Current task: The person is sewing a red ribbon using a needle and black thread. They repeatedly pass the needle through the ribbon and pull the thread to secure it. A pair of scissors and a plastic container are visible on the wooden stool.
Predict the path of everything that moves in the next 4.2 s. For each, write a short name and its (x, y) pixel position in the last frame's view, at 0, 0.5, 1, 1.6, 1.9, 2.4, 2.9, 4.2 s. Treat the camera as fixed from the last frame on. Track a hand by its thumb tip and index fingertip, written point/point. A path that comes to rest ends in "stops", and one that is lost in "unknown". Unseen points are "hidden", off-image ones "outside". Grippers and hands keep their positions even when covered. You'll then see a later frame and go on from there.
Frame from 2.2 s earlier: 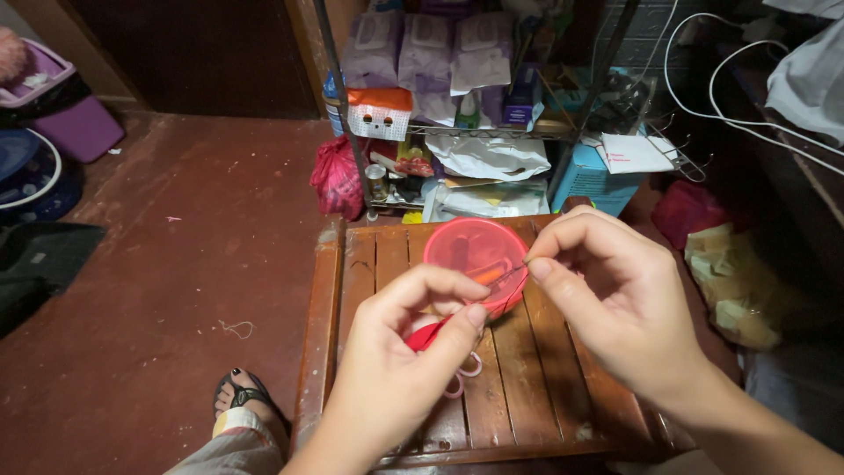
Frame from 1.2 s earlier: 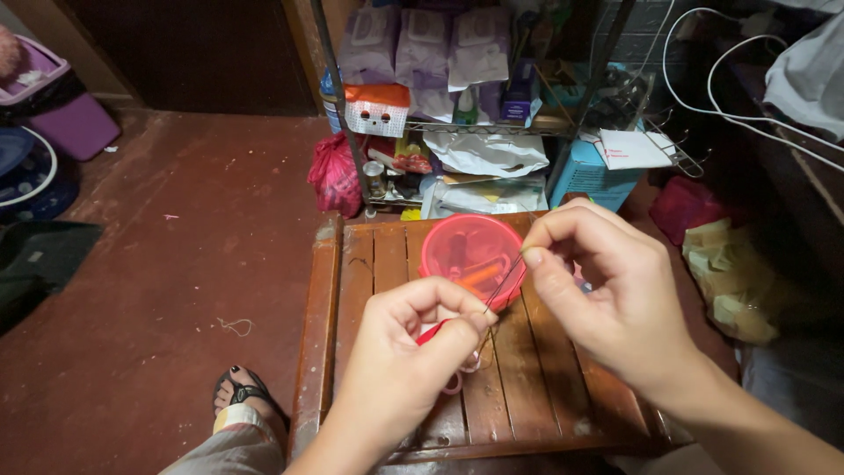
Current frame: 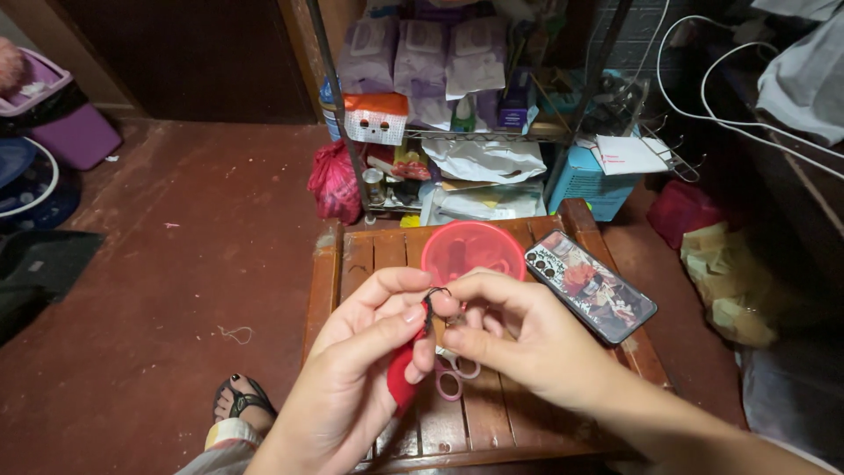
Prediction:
red ribbon: (401, 372) (383, 379) (373, 406) (384, 330) (385, 332) (382, 333) (388, 340) (411, 341)
needle with black thread: (446, 321) (486, 273) (522, 232) (579, 181) (580, 185) (531, 238) (466, 314) (463, 317)
left hand: (409, 310)/(423, 283) (410, 312)/(417, 288) (409, 313)/(413, 285) (412, 317)/(416, 287) (415, 319)/(419, 289) (419, 314)/(407, 283) (425, 319)/(400, 289) (440, 327)/(408, 293)
right hand: (451, 339)/(437, 312) (499, 279)/(501, 272) (538, 229)/(540, 221) (588, 183)/(589, 179) (590, 190)/(591, 184) (558, 242)/(531, 227) (493, 324)/(477, 307) (485, 334)/(473, 317)

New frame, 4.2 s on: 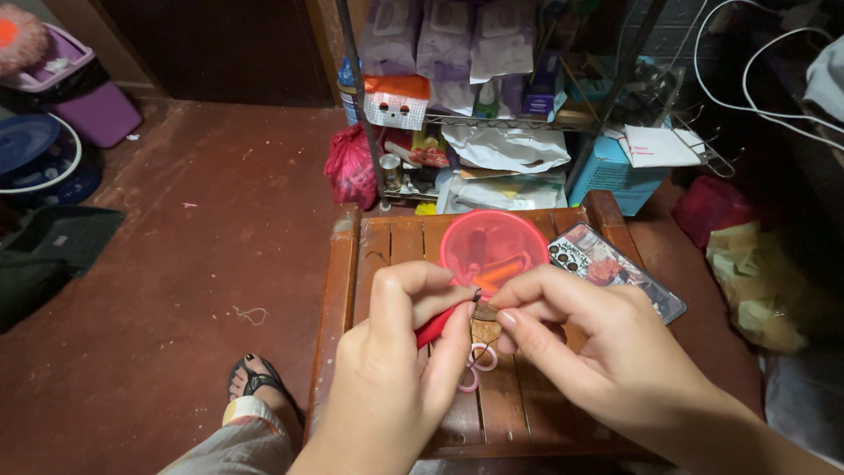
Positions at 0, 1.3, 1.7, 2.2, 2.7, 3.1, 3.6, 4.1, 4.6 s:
left hand: (464, 313)/(433, 278) (466, 315)/(436, 274) (468, 315)/(437, 276) (472, 317)/(439, 277) (474, 321)/(436, 279) (482, 321)/(449, 274) (468, 316)/(440, 280) (475, 320)/(445, 278) (478, 320)/(451, 284)
right hand: (511, 322)/(498, 305) (528, 327)/(524, 324) (523, 329)/(520, 322) (520, 330)/(519, 326) (514, 329)/(511, 323) (518, 318)/(510, 313) (525, 330)/(528, 329) (522, 330)/(524, 327) (521, 319)/(518, 321)

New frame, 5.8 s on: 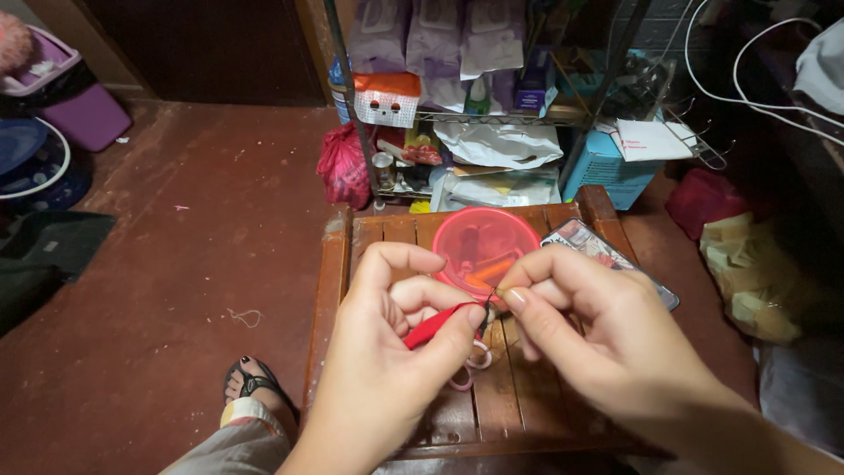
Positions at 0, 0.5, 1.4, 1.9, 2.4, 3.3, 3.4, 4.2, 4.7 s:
red ribbon: (429, 327) (456, 303) (440, 321) (449, 344) (452, 347) (450, 339) (449, 332) (418, 325) (420, 324)
needle with black thread: (494, 292) (528, 272) (503, 282) (531, 284) (533, 280) (531, 249) (528, 255) (484, 301) (487, 303)
left hand: (473, 315)/(441, 270) (462, 306)/(444, 265) (479, 316)/(451, 262) (494, 341)/(466, 278) (500, 343)/(472, 283) (497, 334)/(470, 283) (490, 325)/(469, 282) (465, 300)/(455, 296) (469, 301)/(456, 297)
right hand: (516, 309)/(506, 304) (544, 276)/(533, 277) (522, 278)/(511, 285) (537, 254)/(527, 258) (539, 249)/(526, 254) (547, 239)/(533, 244) (542, 244)/(529, 249) (507, 330)/(502, 310) (509, 333)/(502, 316)

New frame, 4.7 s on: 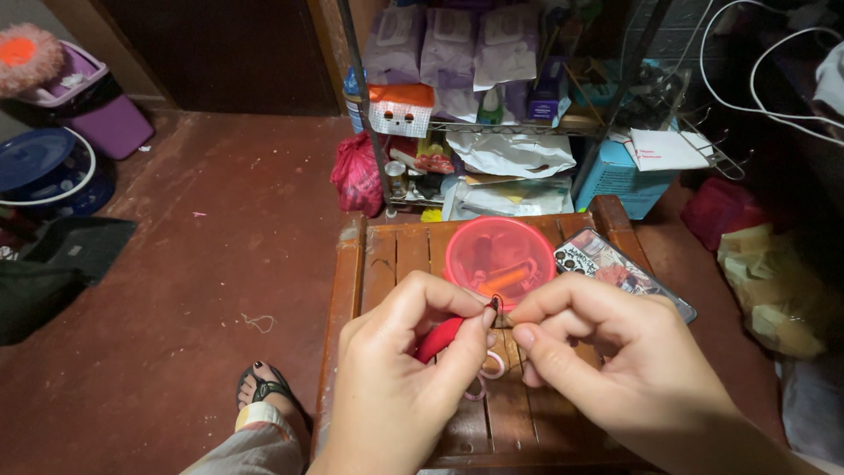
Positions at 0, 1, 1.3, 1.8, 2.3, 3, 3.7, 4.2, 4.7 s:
red ribbon: (438, 338) (497, 309) (497, 309) (504, 317) (500, 318) (504, 353) (405, 436) (400, 422) (398, 424)
needle with black thread: (504, 317) (507, 316) (505, 315) (508, 314) (519, 295) (509, 309) (521, 243) (607, 149) (729, 96)
left hand: (488, 315)/(474, 311) (491, 365)/(495, 322) (497, 371)/(495, 318) (493, 379)/(494, 329) (488, 328)/(482, 314) (499, 358)/(495, 345) (487, 332)/(487, 325) (469, 316)/(479, 300) (465, 319)/(476, 302)
right hand: (526, 347)/(519, 330) (528, 342)/(521, 328) (527, 335)/(518, 328) (526, 326)/(514, 324) (543, 298)/(520, 285) (529, 297)/(510, 298) (523, 248)/(510, 259) (620, 134)/(617, 161) (734, 92)/(750, 92)

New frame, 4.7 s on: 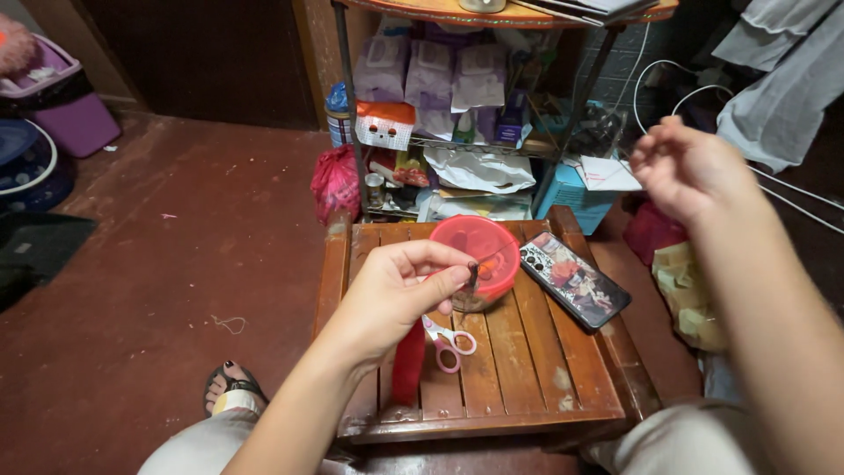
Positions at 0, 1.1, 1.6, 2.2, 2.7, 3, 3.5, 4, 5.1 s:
red ribbon: (409, 359) (373, 355) (340, 340) (389, 308) (462, 325) (452, 351) (463, 424) (491, 355) (483, 385)
needle with black thread: (655, 129) (701, 146) (717, 170) (548, 223) (473, 293) (488, 296) (501, 305) (509, 321) (553, 334)
left hand: (464, 275)/(471, 266) (427, 276)/(435, 273) (382, 275)/(392, 270) (431, 291)/(433, 284) (454, 316)/(452, 309) (474, 309)/(464, 297) (497, 337)/(497, 310) (483, 339)/(482, 336) (418, 355)/(421, 353)
right hand: (659, 126)/(669, 127) (703, 146)/(718, 151) (712, 147)/(717, 155) (556, 220)/(546, 232) (486, 288)/(476, 294) (499, 286)/(488, 292) (513, 299)/(508, 302) (518, 316)/(512, 318) (561, 316)/(556, 323)

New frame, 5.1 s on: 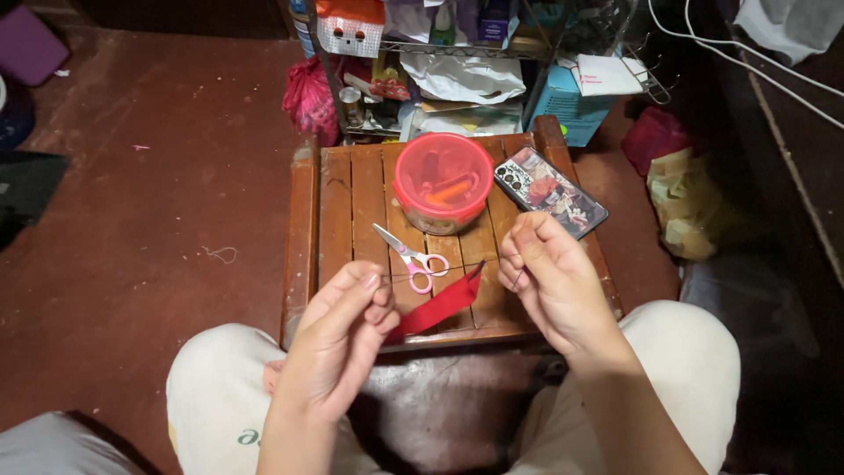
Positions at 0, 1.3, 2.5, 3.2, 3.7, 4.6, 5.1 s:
red ribbon: (440, 306) (471, 306) (463, 304) (463, 303) (437, 309) (439, 294) (443, 308)
left hand: (371, 281)/(375, 279) (399, 320)/(397, 287) (366, 298)/(381, 300) (351, 291)/(373, 267) (351, 302)/(331, 227) (379, 280)/(335, 210) (346, 299)/(331, 220)

